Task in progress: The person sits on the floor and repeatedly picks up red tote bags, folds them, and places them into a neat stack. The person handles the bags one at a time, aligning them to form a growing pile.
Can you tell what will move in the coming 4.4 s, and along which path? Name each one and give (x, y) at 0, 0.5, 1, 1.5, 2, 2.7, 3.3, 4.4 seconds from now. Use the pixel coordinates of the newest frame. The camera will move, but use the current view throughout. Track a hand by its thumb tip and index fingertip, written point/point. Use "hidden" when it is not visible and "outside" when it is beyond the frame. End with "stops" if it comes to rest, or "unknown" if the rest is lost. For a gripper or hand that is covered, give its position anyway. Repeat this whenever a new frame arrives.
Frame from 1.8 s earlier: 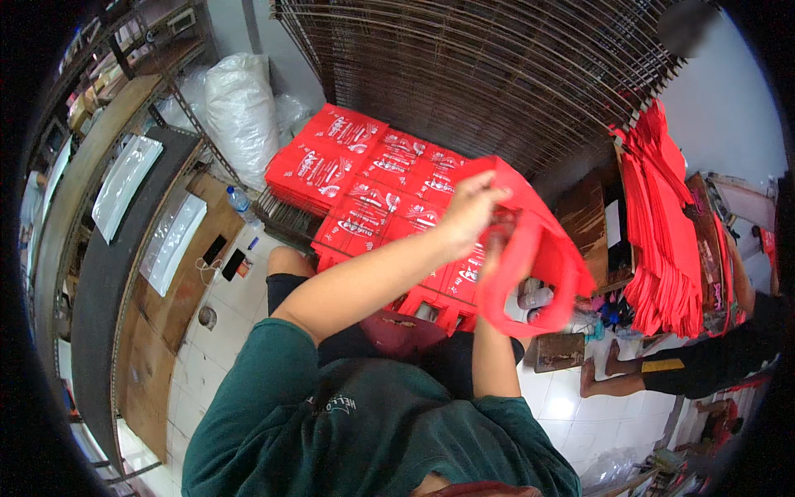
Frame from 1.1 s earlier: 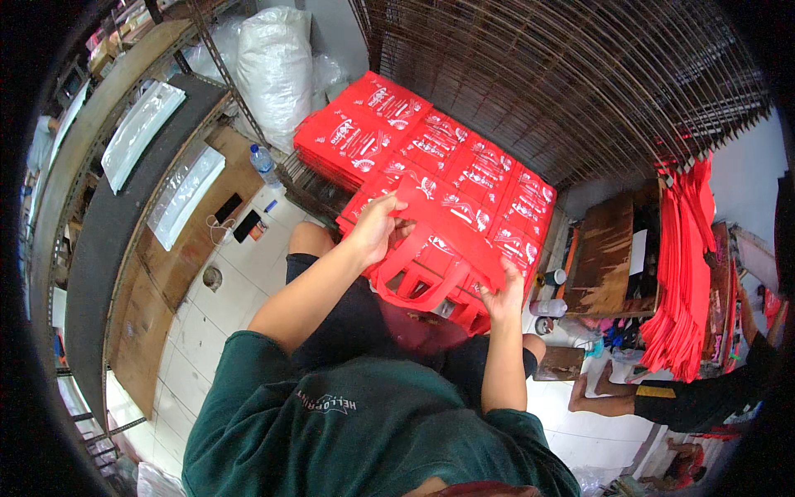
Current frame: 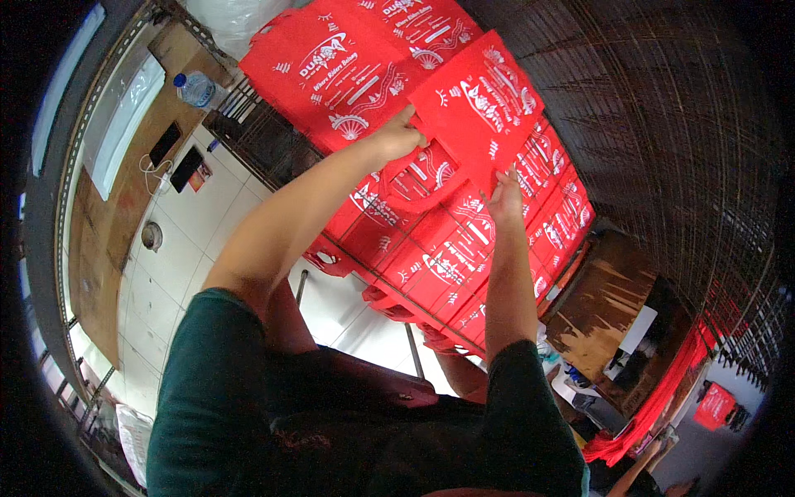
red printed tote bag: hidden hidden hidden hidden hidden hidden (664, 419) (584, 366)
left hand: (433, 146)/(432, 111) (414, 146)/(400, 113) (389, 123)/(376, 84) (369, 290)/(353, 216) (377, 417)/(391, 387) (393, 389)/(394, 364) (383, 371)/(381, 350) (579, 486)/(603, 468)
right hand: (499, 176)/(507, 158) (488, 169)/(501, 163) (490, 177)/(504, 177) (462, 325)/(469, 314) (448, 348)/(452, 339) (497, 357)/(500, 350) (626, 462)/(629, 434) (493, 476)/(523, 462)

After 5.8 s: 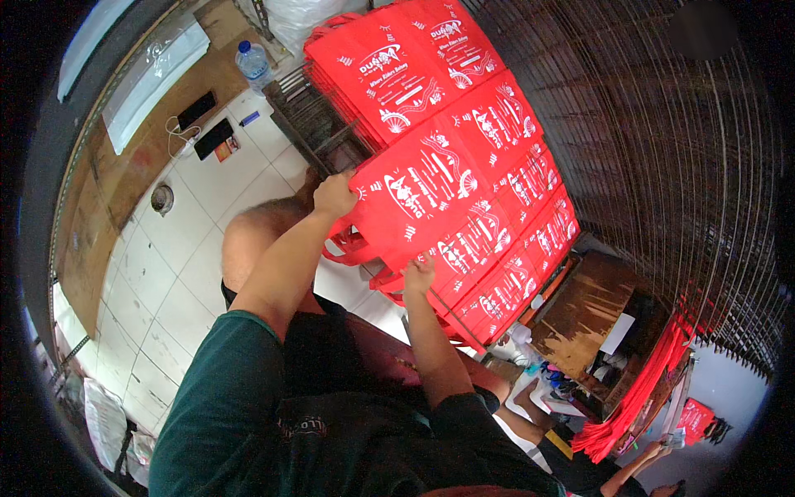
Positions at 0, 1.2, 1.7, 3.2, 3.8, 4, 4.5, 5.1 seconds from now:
left hand: (352, 193)/(355, 175) (352, 190)/(346, 170) (381, 279)/(389, 247) (403, 371)/(386, 362) (409, 365)/(394, 356) stops
right hand: (409, 262)/(423, 252) (413, 258)/(425, 251) (445, 319)/(451, 310) (437, 323)/(439, 317) (436, 325)/(438, 319) (435, 324)/(437, 318) (432, 319)/(435, 312) (435, 326)/(437, 319)

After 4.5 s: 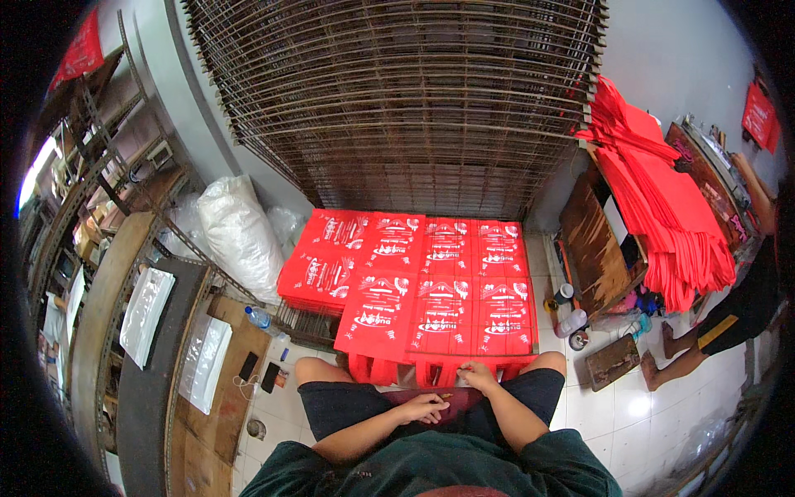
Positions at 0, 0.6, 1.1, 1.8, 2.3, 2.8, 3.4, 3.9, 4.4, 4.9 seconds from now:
red printed tote bag: hidden hidden hidden (700, 200) (658, 211) (532, 284) (443, 326) (451, 273) (447, 247) (443, 246)
left hand: (448, 403)/(444, 408) (447, 403)/(442, 408) (443, 405)/(439, 408) (439, 404)/(434, 407) (528, 341)/(527, 328) (497, 287)/(502, 261) (395, 336)/(410, 328) (429, 303)/(442, 308) (429, 271)/(435, 275) (435, 284)/(423, 284)
right hand: (457, 372)/(461, 368) (455, 371)/(459, 369) (532, 320)/(536, 301) (730, 244)/(708, 238) (694, 244)/(692, 235) (521, 332)/(525, 308) (501, 350)/(489, 332) (496, 300)/(492, 283) (484, 274)/(485, 261) (483, 271)/(484, 260)

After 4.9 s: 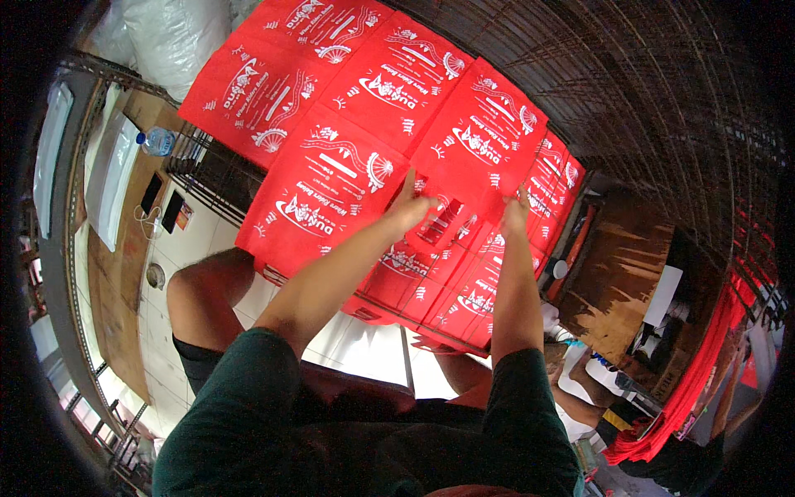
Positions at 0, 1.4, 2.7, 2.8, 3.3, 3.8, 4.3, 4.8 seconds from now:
left hand: (435, 198)/(417, 174) (386, 247)/(373, 205) (338, 371)/(332, 359) stops
right hand: (508, 202)/(518, 184) (510, 248)/(529, 240) (422, 354)/(434, 338) (424, 354)/(436, 339) (421, 357)/(433, 340) (432, 361)/(445, 344) (645, 477)/(654, 455) (665, 455)/(670, 437)

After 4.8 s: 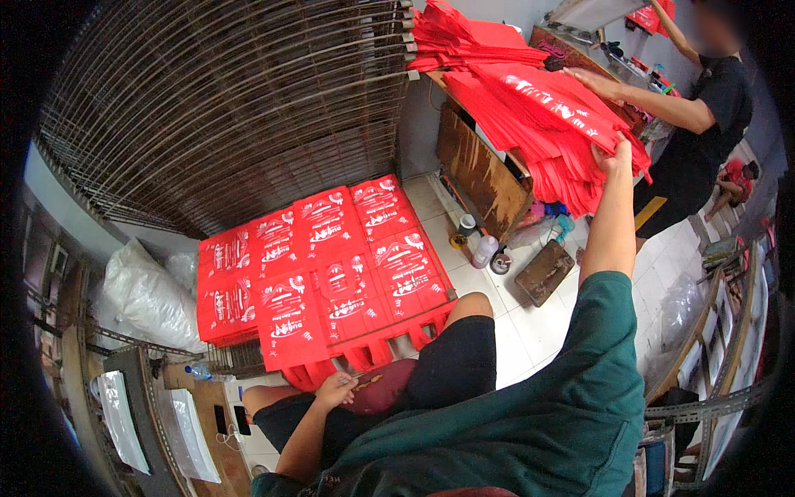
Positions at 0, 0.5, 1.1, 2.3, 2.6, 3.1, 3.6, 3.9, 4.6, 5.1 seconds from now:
red printed tote bag: (565, 109) (470, 177) (423, 276) (358, 330) (353, 299) (355, 301) (355, 301) (355, 299) (354, 301) (344, 300)
left hand: (356, 381)/(352, 382) (416, 271)/(426, 251) (353, 301)/(362, 302) (310, 361)/(309, 335) (314, 343)/(309, 322) (331, 347)/(325, 336) (330, 347)/(325, 337) (330, 347)/(325, 337) (327, 347)/(323, 339) (361, 371)/(362, 370)
right hand: (623, 129)/(604, 126) (517, 234)/(525, 210) (403, 307)/(423, 280) (410, 335)/(401, 319) (403, 304)/(395, 289) (398, 311)/(397, 305) (401, 312)/(398, 307) (400, 312)/(398, 306) (396, 312)/(396, 306) (376, 367)/(380, 366)

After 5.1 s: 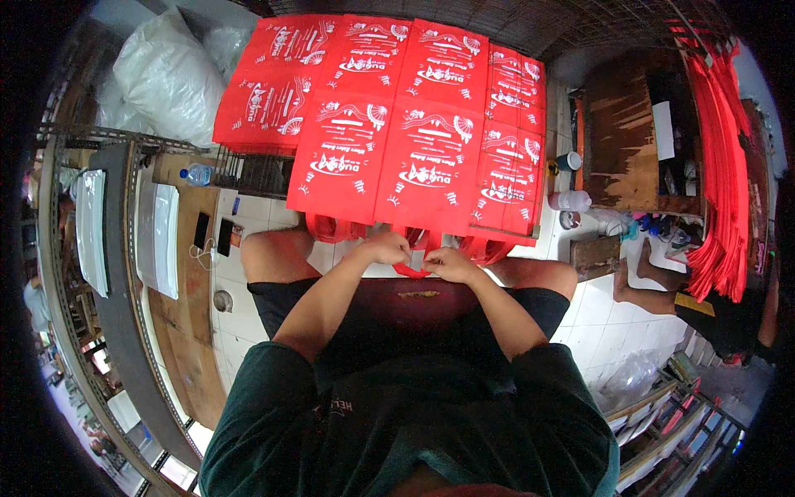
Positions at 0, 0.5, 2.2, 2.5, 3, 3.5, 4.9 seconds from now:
red printed tote bag: (430, 168) (446, 169) stops
red printed tote bag: hidden hidden hidden hidden hidden (769, 204) (551, 186)
left hand: (405, 261)/(405, 257) (413, 268)/(406, 267) (435, 288)/(411, 267) (436, 286)/(413, 268) (435, 286)/(412, 271) (433, 282)/(412, 268) (534, 284)/(549, 229)
right hand: (425, 267)/(428, 265) (424, 262)/(429, 261) (537, 285)/(558, 269) (541, 282)/(560, 267) (544, 282)/(563, 269) (750, 303)/(741, 275) (565, 300)/(536, 277)

